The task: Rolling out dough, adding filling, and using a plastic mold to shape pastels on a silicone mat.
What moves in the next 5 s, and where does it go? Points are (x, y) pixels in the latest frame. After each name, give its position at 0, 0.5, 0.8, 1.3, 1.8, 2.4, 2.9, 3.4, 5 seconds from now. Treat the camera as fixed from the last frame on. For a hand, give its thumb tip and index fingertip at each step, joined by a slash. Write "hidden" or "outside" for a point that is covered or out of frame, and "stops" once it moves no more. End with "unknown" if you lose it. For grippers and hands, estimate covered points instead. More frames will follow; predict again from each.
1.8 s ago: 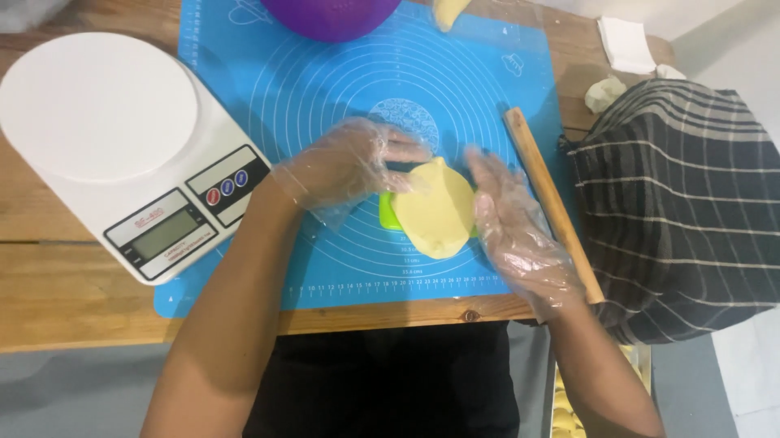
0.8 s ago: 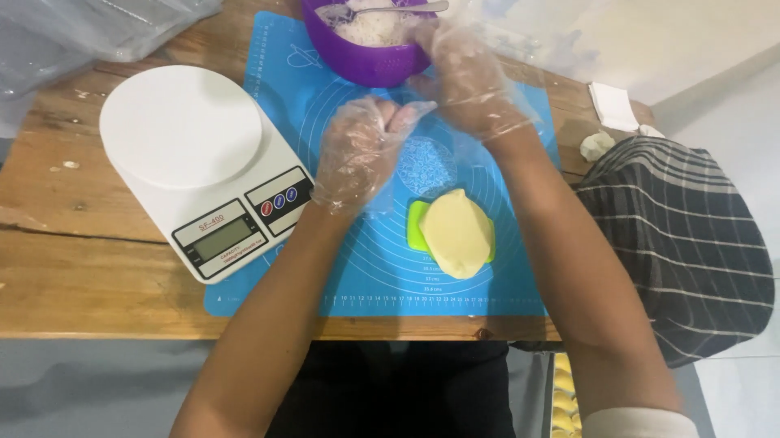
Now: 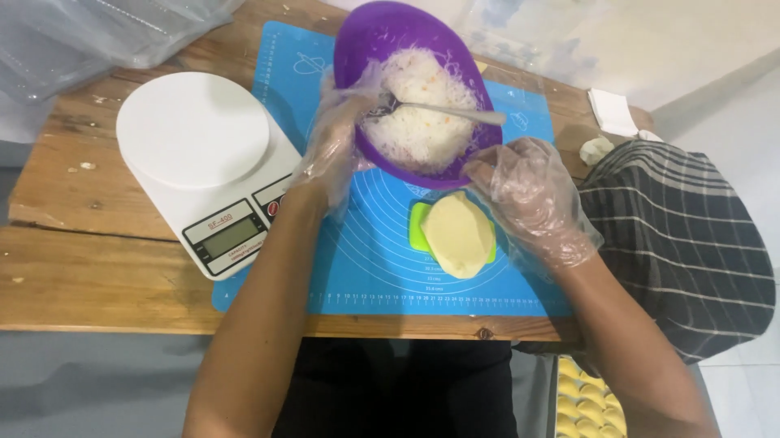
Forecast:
purple bowl of noodle filling: (414, 97) (410, 104) (405, 105) (417, 111) (413, 101) (401, 102) (414, 113) stops
metal spoon: (429, 107) (419, 117) (419, 125) (438, 145) (399, 142) (408, 121) (454, 81) (455, 109) (510, 54)
spoonful of noodle filling: hidden hidden hidden hidden hidden (387, 133) (425, 98) (429, 117) (470, 78)
left hand: (386, 94)/(329, 64) (359, 96)/(329, 83) (350, 120)/(336, 86) (357, 111)/(334, 81) (364, 137)/(340, 86) (352, 101)/(345, 95) (354, 146)/(363, 142) (358, 125)/(355, 91) (357, 110)/(346, 106)
right hand: (478, 168)/(476, 169) (445, 133)/(459, 121) (467, 125)/(456, 136) (521, 140)/(489, 129) (390, 155)/(433, 152) (396, 124)/(427, 124) (448, 65)/(477, 65) (523, 93)/(529, 91) (490, 73)/outside

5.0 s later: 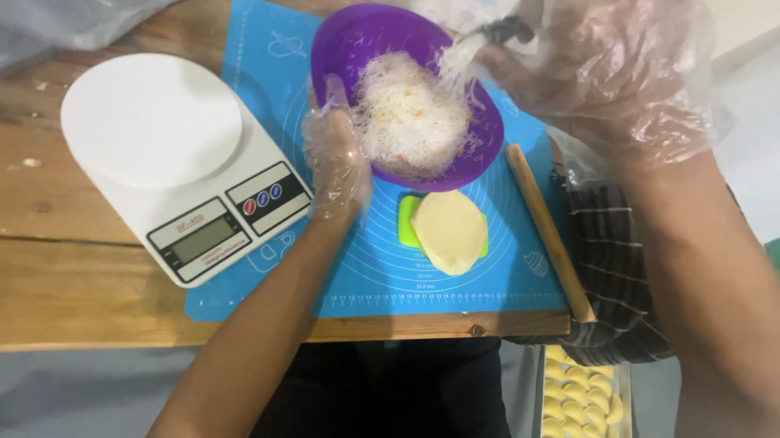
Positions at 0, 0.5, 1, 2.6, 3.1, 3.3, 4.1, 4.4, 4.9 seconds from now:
purple bowl of noodle filling: (406, 97) (405, 94) (392, 87) (392, 92) (392, 92) (393, 91) (368, 74) (318, 49) (311, 40)
metal spoon: (502, 30) (572, 63) (645, 96) (479, 205) (523, 191) (527, 158) (395, 81) (345, 46) (327, 33)
spoonful of noodle filling: (461, 58) (512, 95) (560, 130) (456, 220) stops
left hand: (337, 96)/(325, 91) (332, 76)/(313, 81) (318, 72)/(286, 79) (318, 67)/(288, 75) (321, 78)/(290, 73) (329, 79)/(301, 68) (328, 75)/(328, 72) (335, 71)/(318, 71) (346, 35)/(295, 62)

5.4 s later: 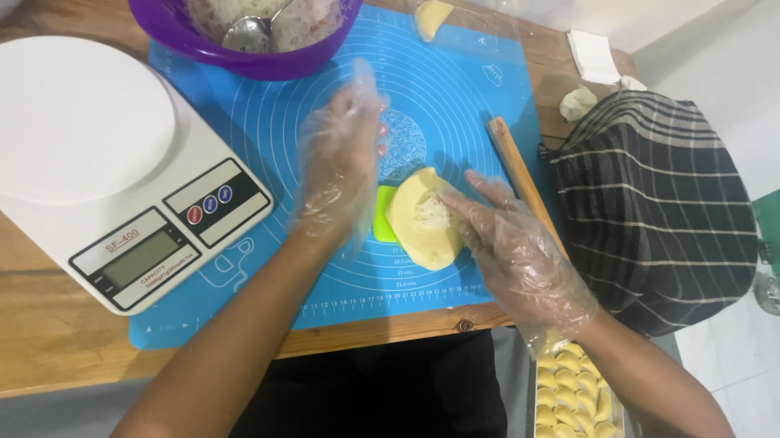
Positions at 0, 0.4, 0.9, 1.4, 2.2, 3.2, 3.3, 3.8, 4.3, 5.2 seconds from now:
green plastic pastel mold: (417, 217) (424, 220) (420, 220) (418, 220) (416, 224) (428, 225) (431, 223) (428, 205) (438, 211) (436, 228)
spoonful of noodle filling: (434, 213) (434, 213) (430, 217) (432, 215) (429, 215) (440, 218) (445, 218) (444, 202) (451, 208) (442, 229)
left hand: (379, 95)/(386, 98) (409, 119)/(403, 149) (422, 135)/(404, 172) (412, 138)/(393, 169) (414, 149)/(412, 164) (397, 262)/(410, 212) (399, 259)/(411, 213) (398, 224)/(416, 174) (406, 207)/(418, 166) (416, 184)/(419, 159)
right hand: (473, 232)/(442, 193) (489, 228)/(464, 190) (473, 234)/(443, 193) (473, 231)/(446, 195) (471, 214)/(459, 197) (489, 223)/(494, 189) (490, 222)/(497, 188) (496, 220)/(502, 186) (490, 228)/(496, 187) (471, 274)/(471, 222)

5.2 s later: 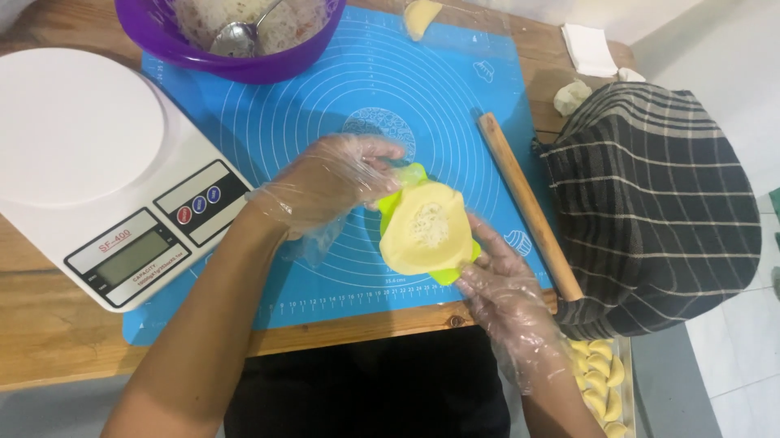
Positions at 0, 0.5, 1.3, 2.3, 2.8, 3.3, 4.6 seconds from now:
green plastic pastel mold: (428, 225) (437, 224) (440, 223) (516, 202) (487, 210) (457, 211) (427, 183)
pastel dough wrapper: (427, 229) (436, 226) (434, 236) (507, 206) (480, 213) (449, 213) hidden
left hand: (400, 180)/(405, 156) (421, 190)/(426, 154) (455, 222)/(475, 177) (406, 115)/(413, 106) (439, 153)/(448, 117) (435, 154)/(456, 155) (447, 180)/(420, 167)
right hand: (460, 269)/(463, 218) (467, 263)/(482, 218) (463, 220)/(457, 183) (559, 186)/(524, 167) (526, 197)/(498, 180) (473, 195)/(456, 131) (457, 102)/(420, 156)

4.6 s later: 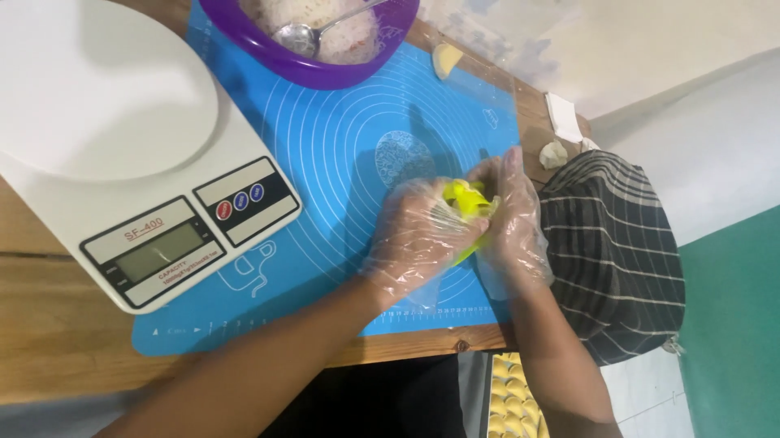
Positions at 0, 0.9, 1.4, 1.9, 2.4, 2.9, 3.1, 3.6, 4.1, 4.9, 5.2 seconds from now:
green plastic pastel mold: (467, 214) (477, 202) (504, 206) (466, 198) (466, 197) (443, 181) (438, 169) (435, 159) (433, 161) (451, 197) (441, 227)
pastel dough wrapper: hidden (471, 209) (494, 212) (460, 206) (455, 196) (449, 185) (448, 173) (441, 187) hidden hidden hidden
strip of excess dough: hidden hidden hidden hidden hidden hidden hidden (438, 198) (459, 190) (515, 171) (522, 184)
left hand: (493, 215)/(460, 199) (506, 215)/(466, 191) (528, 244)/(492, 186) (487, 204)/(453, 199) (493, 196)/(464, 177) (429, 140)/(420, 162) (419, 122)/(418, 143) (432, 132)/(423, 136) (439, 136)/(419, 138) (465, 170)/(455, 177) (459, 200)/(449, 210)
right hand: (511, 149)/(456, 188) (496, 144)/(466, 172) (513, 142)/(491, 168) (500, 140)/(456, 183) (516, 141)/(461, 161) (475, 188)/(466, 161) (465, 193)/(483, 173) (420, 215)/(438, 203) (452, 190)/(465, 192) (535, 163)/(543, 153) (570, 165)/(581, 150)

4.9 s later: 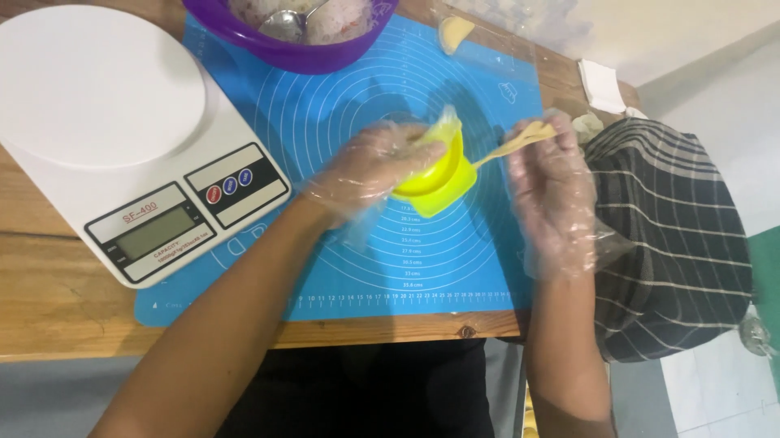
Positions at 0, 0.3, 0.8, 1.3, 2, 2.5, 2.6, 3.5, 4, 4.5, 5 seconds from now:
green plastic pastel mold: (436, 170) (429, 203) (426, 196) (420, 196) (439, 153) (478, 191) (480, 194) (438, 146) (427, 145) (418, 142) (432, 145)
pastel dough wrapper: hidden hidden hidden hidden (430, 141) (471, 193) (474, 197) hidden hidden (434, 149) (442, 154)
strip of excess dough: (519, 141) (531, 156) (474, 183) (487, 151) (479, 184) hidden hidden hidden hidden hidden hidden
left hand: (445, 139)/(444, 150) (444, 173)/(439, 186) (446, 174)/(448, 181) (436, 171)/(445, 164) (448, 178)/(446, 126) (483, 209)/(468, 174) (486, 212)/(469, 179) (432, 118)/(425, 109) (456, 174)/(417, 88) (414, 121)/(401, 121) (432, 147)/(439, 101)
right hand: (540, 130)/(550, 118) (585, 131)/(599, 112) (468, 184)/(463, 151) (478, 157)/(478, 149) (491, 155)/(474, 154) (542, 149)/(489, 170) (538, 149)/(486, 172) (453, 159)/(450, 129) (437, 172)/(445, 130) (450, 155)/(456, 126) (454, 138)/(452, 117)

